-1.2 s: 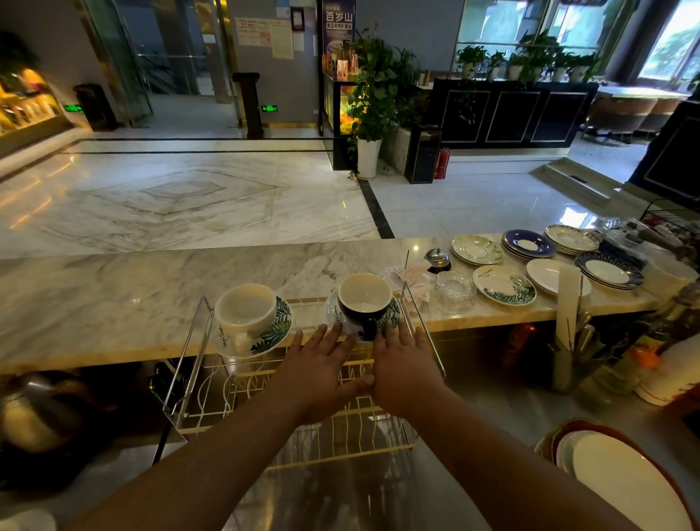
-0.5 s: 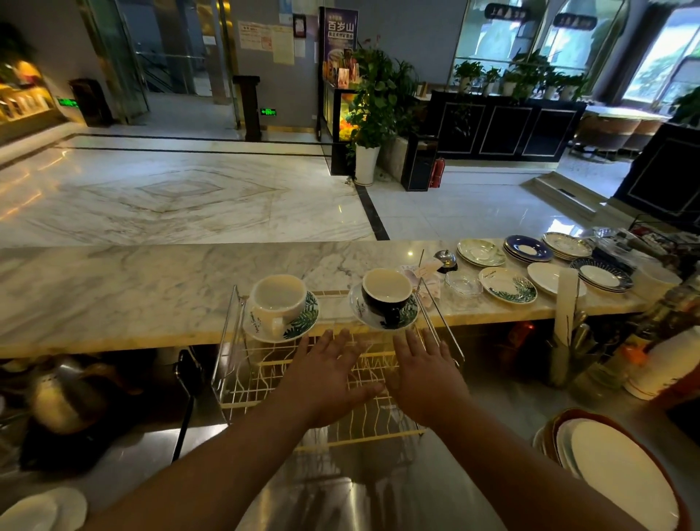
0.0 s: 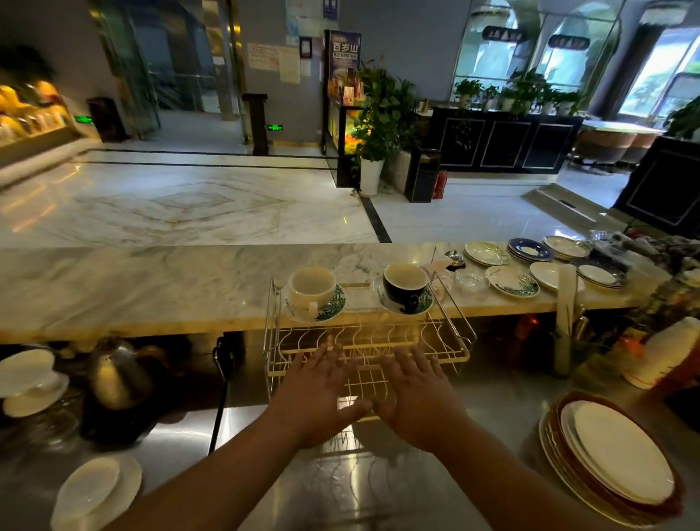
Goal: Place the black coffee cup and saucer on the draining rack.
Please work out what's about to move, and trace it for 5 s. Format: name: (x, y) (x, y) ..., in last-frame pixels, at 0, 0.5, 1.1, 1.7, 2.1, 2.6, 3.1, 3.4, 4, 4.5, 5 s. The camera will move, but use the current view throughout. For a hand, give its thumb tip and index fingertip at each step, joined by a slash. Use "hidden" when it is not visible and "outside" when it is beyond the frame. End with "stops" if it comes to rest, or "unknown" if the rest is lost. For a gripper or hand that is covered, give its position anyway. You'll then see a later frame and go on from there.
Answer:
white coffee cup and saucer: (95, 494) (95, 494) (95, 494) (95, 494) (105, 491) (128, 469) (181, 462) (247, 449) (355, 414) (382, 377) (372, 331)
left hand: (369, 399)/(356, 351) (254, 497)/(239, 446) outside (46, 530)/outside (70, 502)/(70, 482) (91, 489)/(90, 458) (140, 496)/(140, 458) (204, 485)/(201, 443) (311, 431)/(316, 400) (348, 388)/(352, 361) (347, 338)/(343, 318)
right hand: (370, 392)/(382, 348) (279, 475)/(277, 428) outside (129, 491)/(140, 489) (114, 477)/(121, 466) (152, 455)/(146, 443) (224, 451)/(220, 428) (291, 440)/(285, 418) (395, 421)/(389, 407) (417, 378)/(412, 364) (403, 331)/(395, 321)

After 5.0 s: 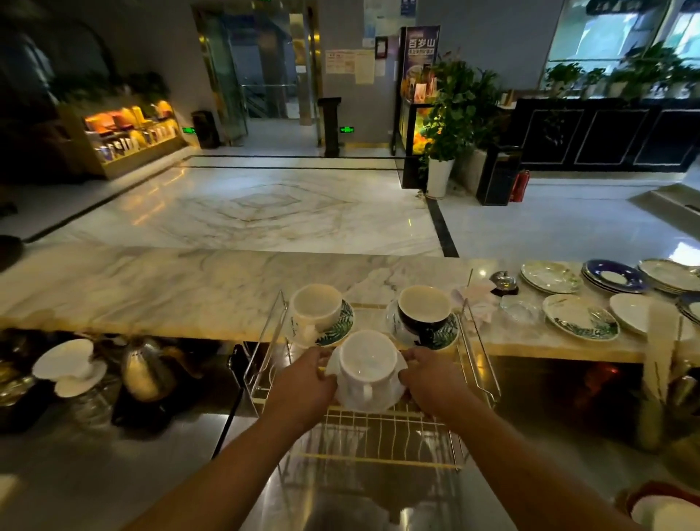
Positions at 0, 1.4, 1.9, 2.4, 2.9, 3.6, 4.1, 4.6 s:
left hand: (334, 375)/(335, 350) (350, 440)/(339, 373) (351, 429)/(339, 368) (334, 377)/(316, 346) (338, 370)/(317, 344) (320, 331)/(305, 345) (321, 327)/(306, 334) (358, 366)/(346, 334)
right hand: (405, 374)/(399, 359) (388, 437)/(386, 381) (394, 425)/(392, 376) (421, 374)/(428, 348) (417, 374)/(429, 348) (430, 333)/(435, 344) (422, 330)/(425, 344) (382, 374)/(389, 338)

